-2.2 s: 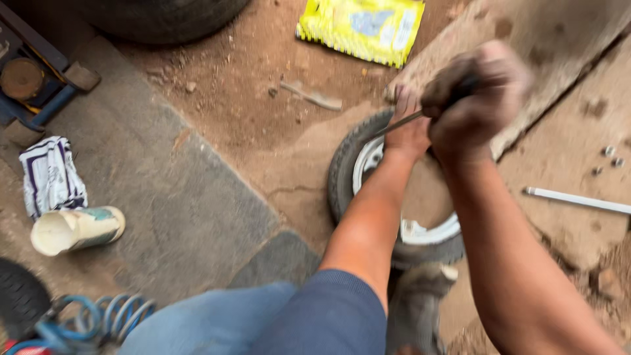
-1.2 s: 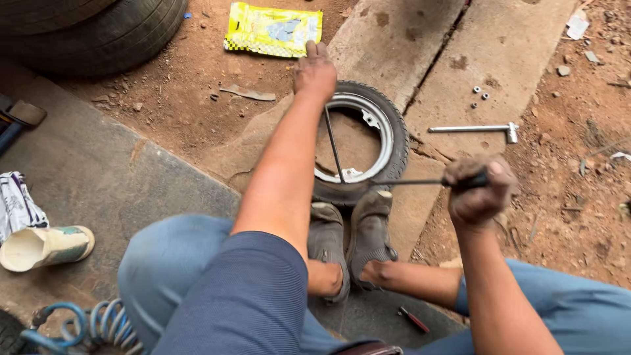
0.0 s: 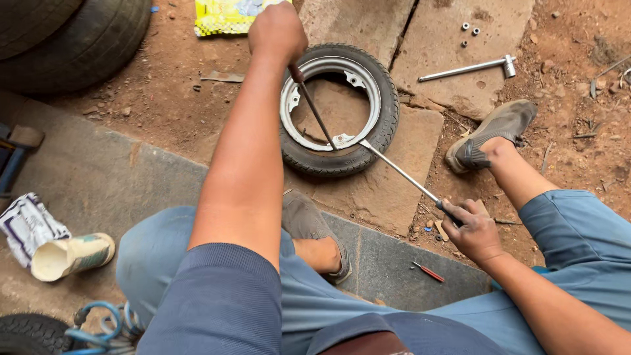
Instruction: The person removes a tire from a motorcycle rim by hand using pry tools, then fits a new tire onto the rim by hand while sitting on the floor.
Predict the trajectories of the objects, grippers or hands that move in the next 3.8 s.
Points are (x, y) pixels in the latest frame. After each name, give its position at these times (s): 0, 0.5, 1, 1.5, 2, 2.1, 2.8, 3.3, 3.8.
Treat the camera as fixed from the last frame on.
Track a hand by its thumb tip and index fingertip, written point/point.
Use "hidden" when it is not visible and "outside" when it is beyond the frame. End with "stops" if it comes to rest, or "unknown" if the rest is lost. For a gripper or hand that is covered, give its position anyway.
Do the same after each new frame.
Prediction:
black tire on silver rim: (331, 110) (331, 110) (331, 110) (331, 110) (331, 110) (331, 110) (331, 110) (334, 121) (337, 124)
long screwdriver with maroon handle: (305, 94) (312, 97) (313, 104) (315, 102) (315, 112) (314, 115) (317, 131) (316, 129) (320, 134)
long screwdriver with blue handle: (412, 181) (417, 153) (403, 159) (401, 170) (398, 165) (405, 171) (392, 140) (370, 98) (397, 146)
left hand: (291, 35)/(288, 27) (302, 31)/(297, 28) (307, 28)/(302, 34) (309, 23)/(300, 39) (295, 26)/(289, 41) (292, 29)/(283, 42) (302, 54)/(294, 63) (309, 57)/(296, 60) (305, 64)/(290, 66)
right hand: (445, 218)/(442, 205) (442, 169)/(444, 161) (426, 180)/(427, 173) (421, 204)/(425, 190) (425, 201)/(428, 190) (442, 214)/(441, 203) (404, 138)/(410, 132) (385, 91)/(394, 90) (431, 161)/(440, 152)

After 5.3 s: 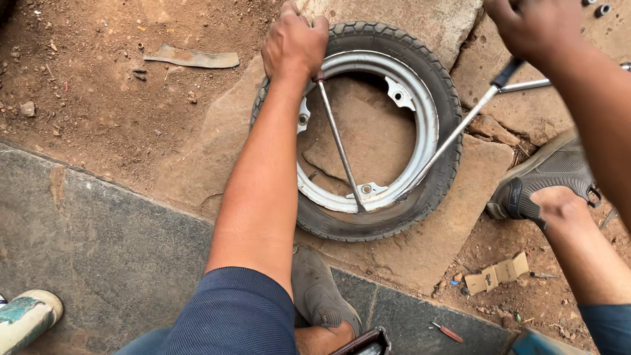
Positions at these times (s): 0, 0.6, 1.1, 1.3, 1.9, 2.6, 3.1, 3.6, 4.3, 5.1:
black tire on silver rim: (357, 131) (361, 133) (368, 134) (375, 129) (378, 125) (376, 120) (370, 121) (366, 126) (372, 122) (362, 122)
long screwdriver with maroon handle: (333, 126) (326, 118) (318, 113) (321, 112) (322, 111) (304, 102) (301, 101) stops
long screwdriver with blue handle: (467, 120) (458, 184) (460, 148) (458, 147) (437, 228) (453, 257) (455, 257) (443, 261) (463, 248) (451, 252)
left hand: (313, 21)/(299, 25) (337, 7)/(318, 3) (325, 11)/outside (325, 4)/outside (329, 5)/outside (314, 5)/(284, 23) (312, 11)/(282, 39) (306, 12)/(280, 39) (310, 6)/(281, 32) (308, 9)/(276, 30)
right hand: outside/(508, 15) (507, 141)/(528, 157) (508, 83)/(530, 95) (495, 77)/(520, 100) (490, 246)/(490, 264) (506, 322)/(501, 290) (500, 320)/(498, 293) (486, 319)/(488, 299) (516, 304)/(515, 284) (492, 308)/(495, 289)

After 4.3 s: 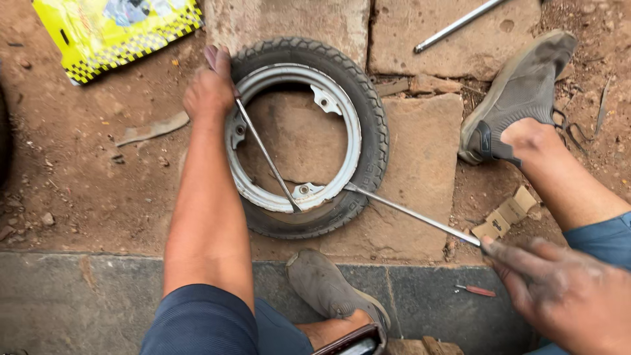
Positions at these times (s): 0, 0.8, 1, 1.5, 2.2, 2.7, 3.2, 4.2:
black tire on silver rim: (295, 137) (293, 138) (293, 135) (312, 139) (300, 140) (298, 145) stops
long screwdriver with maroon handle: (252, 129) (253, 130) (251, 127) (266, 135) (267, 127) (270, 131) (272, 127) (278, 125)
long screwdriver with blue handle: (437, 225) (424, 233) (424, 227) (431, 231) (441, 239) (347, 237) (392, 177) (426, 132)
left hand: (223, 46)/(215, 75) (224, 50)/(211, 75) (221, 46)/(214, 78) (232, 47)/(221, 73) (243, 51)/(238, 82) (249, 53)/(229, 78) (252, 53)/(232, 80) (272, 45)/(248, 73)
right hand: (503, 269)/(495, 249) (476, 280)/(473, 260) (485, 275)/(479, 258) (305, 287)/(311, 263) (540, 346)/(533, 339) (338, 290)/(386, 306) (206, 208)/(248, 203) (439, 79)/(468, 79)

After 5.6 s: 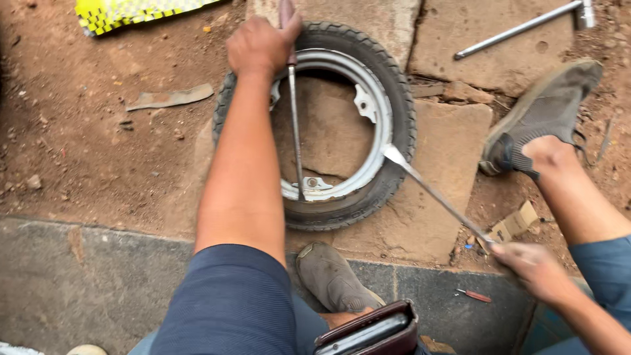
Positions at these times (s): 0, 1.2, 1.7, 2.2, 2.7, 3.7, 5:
long screwdriver with maroon handle: (294, 102) (291, 91) (291, 100) (294, 102) (276, 98) (268, 104) (280, 101)
long screwdriver with blue handle: (450, 207) hidden (478, 223) (480, 223) (459, 220) (462, 222) (462, 228)
left hand: (300, 17)/(266, 38) (301, 6)/(263, 30) (297, 17)/(265, 39) (301, 19)/(267, 39) (284, 34)/(240, 31) (274, 36)/(241, 46) (279, 34)/(247, 54)
right hand: (496, 229)/(486, 260) (519, 159)/(520, 162) (552, 276)/(549, 258) (553, 275)/(552, 256) (516, 272)/(513, 244) (519, 262)/(517, 243) (485, 286)/(483, 257)

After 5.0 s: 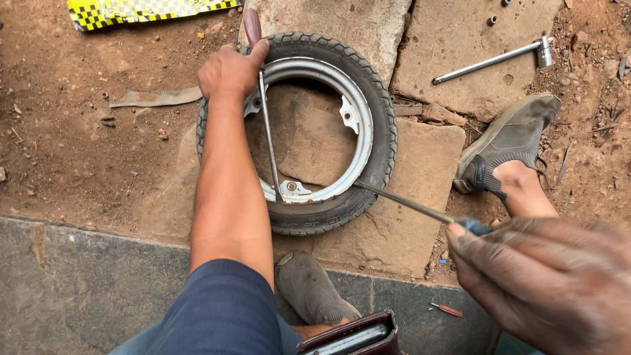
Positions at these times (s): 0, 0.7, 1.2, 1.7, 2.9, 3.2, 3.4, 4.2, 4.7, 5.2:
black tire on silver rim: (298, 133) (302, 135) (313, 137) (283, 133) (277, 114) (278, 121) (276, 115) (279, 111) (279, 112) (273, 118)
long screwdriver with maroon handle: (265, 106) (255, 113) (260, 104) (261, 78) (269, 60) stops
long screwdriver with blue handle: (434, 214) (405, 124) (394, 90) (408, 145) (395, 227) (404, 232) (405, 217) (404, 218) (409, 197) (410, 203)
left hand: (266, 43)/(234, 62) (267, 50)/(242, 73) (284, 47)/(256, 68) (307, 32)/(271, 20) (222, 80)/(179, 79) (218, 76)/(172, 75) stops
right hand: (456, 269)/(453, 241) (287, 115)/(305, 109) (377, 6)/(399, 13) (448, 169)/(463, 195) (439, 277)/(436, 256) (457, 289)/(453, 258) (469, 272)/(458, 242) (461, 261)/(448, 235) (472, 239)/(457, 215) (465, 239)/(462, 213)

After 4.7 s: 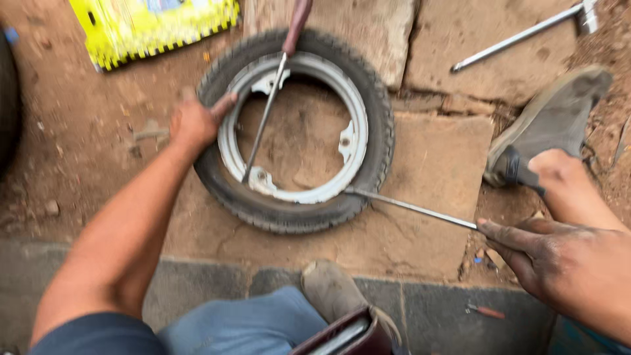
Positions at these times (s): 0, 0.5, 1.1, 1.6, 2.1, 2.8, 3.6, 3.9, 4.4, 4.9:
black tire on silver rim: (295, 130) (289, 137) (297, 137) (294, 135) (317, 152) (306, 140) (308, 144) (307, 145) (310, 140) (312, 132)
long screwdriver with blue handle: (434, 214) (434, 221) (434, 239) (397, 200) (440, 167) (445, 246) (442, 246) (444, 244) (428, 231) (361, 195)
left hand: (237, 102)/(191, 100) (235, 102)/(194, 101) (242, 109)/(199, 96) (240, 113)/(193, 95) (264, 124)/(220, 99) (253, 115)/(203, 91) (252, 118)/(211, 98) (253, 119)/(209, 98) (256, 116)/(214, 96) (252, 123)/(209, 105)
right hand: (506, 260)/(488, 233) (498, 261)/(493, 232) (495, 288)/(486, 269) (430, 221)/(449, 204) (447, 99)/(481, 88) (525, 310)/(509, 280) (499, 289)/(495, 269) (514, 307)/(499, 276) (485, 295)/(468, 258) (338, 266)/(357, 247)

